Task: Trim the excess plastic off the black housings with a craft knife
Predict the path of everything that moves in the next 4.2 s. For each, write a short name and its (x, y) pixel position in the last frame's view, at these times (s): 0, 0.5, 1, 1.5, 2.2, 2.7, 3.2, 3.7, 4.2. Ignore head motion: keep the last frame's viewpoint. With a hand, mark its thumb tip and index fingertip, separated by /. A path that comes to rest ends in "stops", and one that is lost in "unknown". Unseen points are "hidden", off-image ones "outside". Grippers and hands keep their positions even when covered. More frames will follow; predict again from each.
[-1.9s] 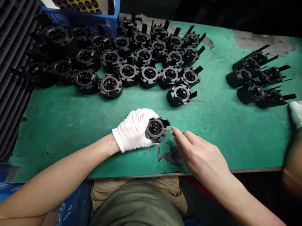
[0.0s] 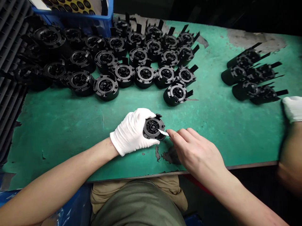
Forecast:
craft knife: (167, 134) (166, 131) (166, 130) (182, 127) (172, 130) (171, 130) (171, 130) (174, 128) (197, 129)
left hand: (156, 141)/(154, 116) (156, 140)/(154, 118) (157, 139)/(154, 118) (158, 141)/(156, 115) (157, 147)/(162, 116) stops
right hand: (179, 139)/(169, 132) (178, 136)/(168, 128) (179, 136)/(169, 129) (184, 133)/(178, 123) (176, 132)/(170, 125) (183, 129)/(172, 126) (187, 129)/(171, 126) (180, 127)/(176, 127) (188, 130)/(183, 119)

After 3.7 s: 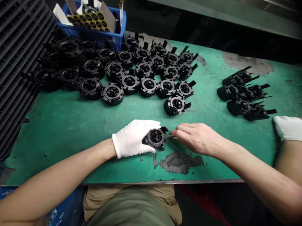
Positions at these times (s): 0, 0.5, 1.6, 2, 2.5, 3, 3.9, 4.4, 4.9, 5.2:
black round plastic housing: (156, 138) (156, 137) (151, 137) (153, 138) (150, 130) (149, 131) (149, 132) (149, 128) (150, 132) (150, 132)
craft knife: (173, 136) (193, 139) (169, 151) (181, 147) (181, 140) (165, 134) (161, 137) (160, 140) (167, 137) (163, 135)
left hand: (156, 152)/(161, 126) (158, 151)/(161, 126) (156, 146)/(155, 118) (160, 155)/(158, 123) (158, 152)/(154, 115) (152, 150)/(156, 117) (153, 150)/(155, 118) (150, 139)/(154, 114) (152, 146)/(153, 121) (154, 148)/(153, 123)
right hand: (178, 136)/(174, 136) (185, 140)/(181, 129) (165, 151)/(158, 144) (175, 146)/(172, 140) (176, 143)/(175, 129) (170, 138)/(165, 129) (177, 144)/(163, 135) (167, 145)/(161, 135) (169, 140)/(166, 133) (173, 142)/(164, 134)

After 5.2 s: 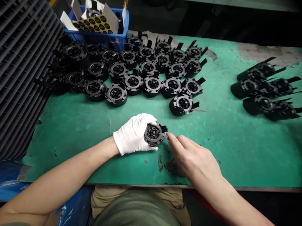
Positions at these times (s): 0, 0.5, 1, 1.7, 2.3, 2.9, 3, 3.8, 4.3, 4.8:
left hand: (159, 150)/(158, 125) (157, 149)/(157, 125) (154, 150)/(158, 127) (159, 154)/(157, 126) (161, 150)/(147, 131) (159, 146)/(160, 116) (159, 146)/(160, 116) (159, 144)/(160, 117) (159, 147)/(159, 115) (155, 145)/(163, 120)
right hand: (179, 144)/(169, 136) (185, 142)/(171, 135) (181, 136)/(170, 133) (185, 148)/(170, 139) (177, 143)/(172, 136) (178, 142)/(170, 135) (179, 142)/(170, 135) (179, 139)/(171, 130) (173, 141)/(170, 132) (174, 144)/(169, 137)

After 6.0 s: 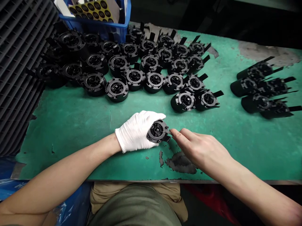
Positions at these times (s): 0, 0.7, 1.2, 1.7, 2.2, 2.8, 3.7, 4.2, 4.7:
craft knife: (170, 133) (170, 134) (171, 131) (169, 132) (169, 136) (178, 141) (166, 141) (167, 138) (174, 143)
left hand: (159, 139)/(164, 117) (158, 140)/(164, 117) (158, 140)/(165, 117) (159, 139)/(165, 117) (159, 140)/(165, 118) (162, 144)/(157, 113) (161, 140)/(154, 123) (163, 138)/(156, 125) (156, 143)/(162, 117)
right hand: (190, 139)/(173, 132) (188, 136)/(171, 131) (180, 135)/(173, 130) (189, 136)/(172, 130) (180, 136)/(170, 134) (176, 147)/(173, 135) (168, 150)/(163, 141) (176, 151)/(167, 140) (185, 152)/(177, 141)

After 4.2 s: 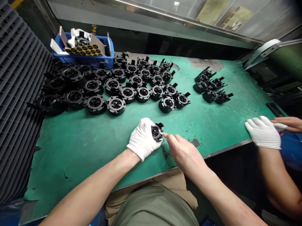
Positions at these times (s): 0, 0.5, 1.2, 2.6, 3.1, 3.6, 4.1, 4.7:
black round plastic housing: (156, 132) (157, 133) (156, 136) (158, 139) (158, 138) (158, 139) (158, 139) (158, 136)
craft knife: (164, 135) (170, 136) (166, 137) (169, 136) (168, 136) (167, 135) (169, 136) (182, 136)
left hand: (161, 136)/(153, 127) (157, 141)/(156, 120) (159, 144)/(157, 122) (165, 156)/(165, 125) (165, 155)/(166, 125) (165, 154)/(166, 126) (165, 155)/(166, 127) (165, 152)/(165, 122)
right hand: (173, 142)/(165, 136) (179, 141)/(172, 134) (174, 140)/(166, 132) (174, 135)/(168, 132) (178, 132)/(169, 132) (175, 130)/(165, 131) (174, 134)/(167, 131) (185, 142)/(180, 140)

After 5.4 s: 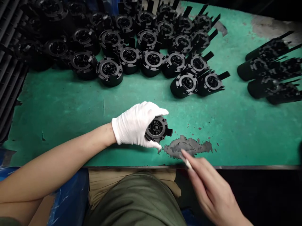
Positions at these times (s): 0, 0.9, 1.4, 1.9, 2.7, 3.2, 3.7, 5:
black round plastic housing: (157, 129) (157, 130) (158, 130) (160, 131) (153, 119) (159, 109) (153, 136) (162, 113)
craft knife: (188, 163) (172, 142) (171, 142) (180, 154) (183, 141) (189, 139) (183, 137) (183, 125)
left hand: (162, 151)/(167, 113) (164, 150)/(163, 120) (163, 148)/(163, 121) (164, 149)/(163, 119) (151, 127)/(155, 108) (142, 95)/(142, 83) (150, 130)/(165, 125) (147, 107)/(160, 92)
right hand: (191, 174)/(183, 154) (192, 156)/(176, 136) (189, 161)/(176, 138) (180, 162)/(176, 142) (184, 147)/(183, 132) (189, 144)/(186, 131) (183, 142)/(180, 128) (183, 111)/(175, 103)

